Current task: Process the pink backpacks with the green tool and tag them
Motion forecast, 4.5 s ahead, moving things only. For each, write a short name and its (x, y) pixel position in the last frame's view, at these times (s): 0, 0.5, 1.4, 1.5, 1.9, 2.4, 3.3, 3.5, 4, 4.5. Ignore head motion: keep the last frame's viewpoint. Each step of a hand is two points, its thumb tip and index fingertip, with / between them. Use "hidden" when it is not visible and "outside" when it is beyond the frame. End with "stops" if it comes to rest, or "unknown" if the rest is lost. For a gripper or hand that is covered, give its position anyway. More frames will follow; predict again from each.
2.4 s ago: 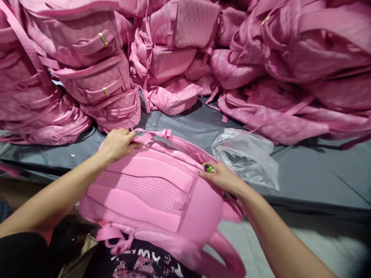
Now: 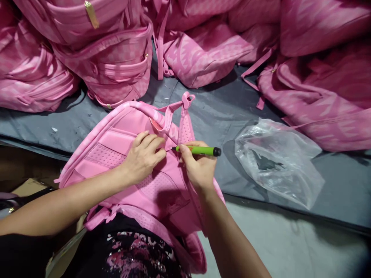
pink backpack: (142, 174) (142, 168) (146, 168) (147, 171) (152, 178) (158, 203) (185, 218) (181, 213) (169, 210) (168, 218)
green pen-shaped tool: (197, 151) (196, 148) (201, 148) (211, 150) (199, 156) (245, 178) (244, 184) (234, 181) (194, 189) (165, 181)
left hand: (161, 151)/(161, 152) (160, 152)/(160, 153) (160, 153)/(161, 153) (159, 154)/(161, 154) (161, 154)/(159, 151) (156, 169)/(153, 167) (175, 186)/(167, 181) (165, 178)/(164, 176) (145, 166)/(138, 157) (147, 150)/(156, 121)
right hand: (181, 145)/(183, 147) (180, 145)/(183, 148) (184, 145)/(187, 148) (192, 143)/(193, 148) (184, 151)/(185, 152) (234, 172)/(223, 169) (215, 186)/(211, 180) (216, 183)/(211, 178) (182, 178)/(183, 169) (154, 175)/(152, 166)

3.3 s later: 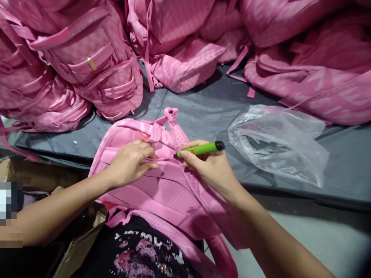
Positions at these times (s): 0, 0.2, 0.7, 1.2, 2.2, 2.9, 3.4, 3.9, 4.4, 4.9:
pink backpack: (162, 185) (161, 184) (157, 188) (155, 193) (152, 185) (146, 173) stops
green pen-shaped tool: (200, 150) (197, 151) (176, 168) (148, 161) (153, 157) (155, 153) (156, 153) (149, 153) stops
left hand: (157, 164)/(151, 162) (150, 160)/(150, 159) (136, 154)/(130, 148) (137, 142)/(140, 120) (142, 144)/(144, 121) (145, 143)/(148, 116) (141, 141)/(144, 116) (140, 142)/(139, 116) (138, 140)/(138, 117) (138, 144)/(138, 118)
right hand: (177, 153)/(179, 153) (182, 154)/(182, 153) (167, 162)/(164, 152) (142, 159)/(136, 149) (144, 158)/(140, 154) (150, 154)/(144, 152) (148, 153)/(143, 151) (142, 152)/(139, 150) (142, 152)/(138, 151) (144, 155)/(139, 152)

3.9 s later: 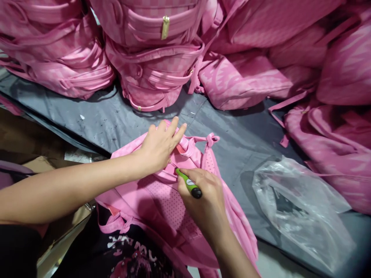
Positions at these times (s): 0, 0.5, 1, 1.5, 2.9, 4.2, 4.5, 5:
pink backpack: (173, 201) (170, 199) (173, 202) (184, 212) (171, 199) (170, 191) stops
green pen-shaped tool: (188, 183) (183, 180) (183, 180) (182, 184) (157, 183) (151, 174) (155, 175) (150, 171)
left hand: (170, 155)/(184, 125) (169, 152)/(183, 126) (168, 156)/(183, 126) (153, 161)/(182, 128) (136, 151)/(153, 112) (136, 146)/(154, 114) stops
right hand: (179, 176)/(174, 170) (177, 176)/(171, 171) (177, 179)/(171, 172) (176, 180)/(171, 172) (152, 181)/(148, 170) (144, 167)/(140, 158) (147, 169)/(143, 159) (144, 169)/(139, 159)

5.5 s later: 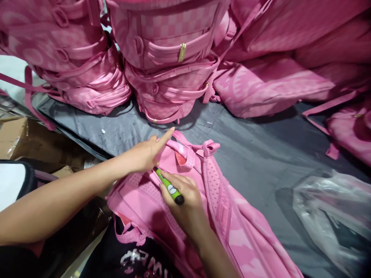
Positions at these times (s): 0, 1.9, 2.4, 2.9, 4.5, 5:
pink backpack: (194, 212) hidden hidden outside (217, 246) (216, 246)
green pen-shaped tool: (169, 186) outside outside hidden (203, 218) (199, 218)
right hand: (166, 185)/(161, 175) outside unknown

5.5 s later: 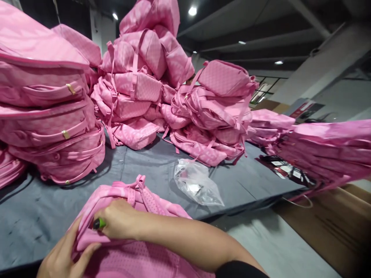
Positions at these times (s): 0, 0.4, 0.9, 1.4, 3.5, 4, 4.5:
pink backpack: (133, 239) (134, 242) (124, 236) (131, 238) outside outside hidden
green pen-shaped tool: (110, 229) (101, 222) (104, 231) (112, 232) hidden (60, 109) (210, 188)
left hand: (91, 242)/(83, 218) (94, 240)/(85, 215) (94, 238)/(85, 214) (96, 238)/(86, 214) (20, 92)/(16, 76) unknown

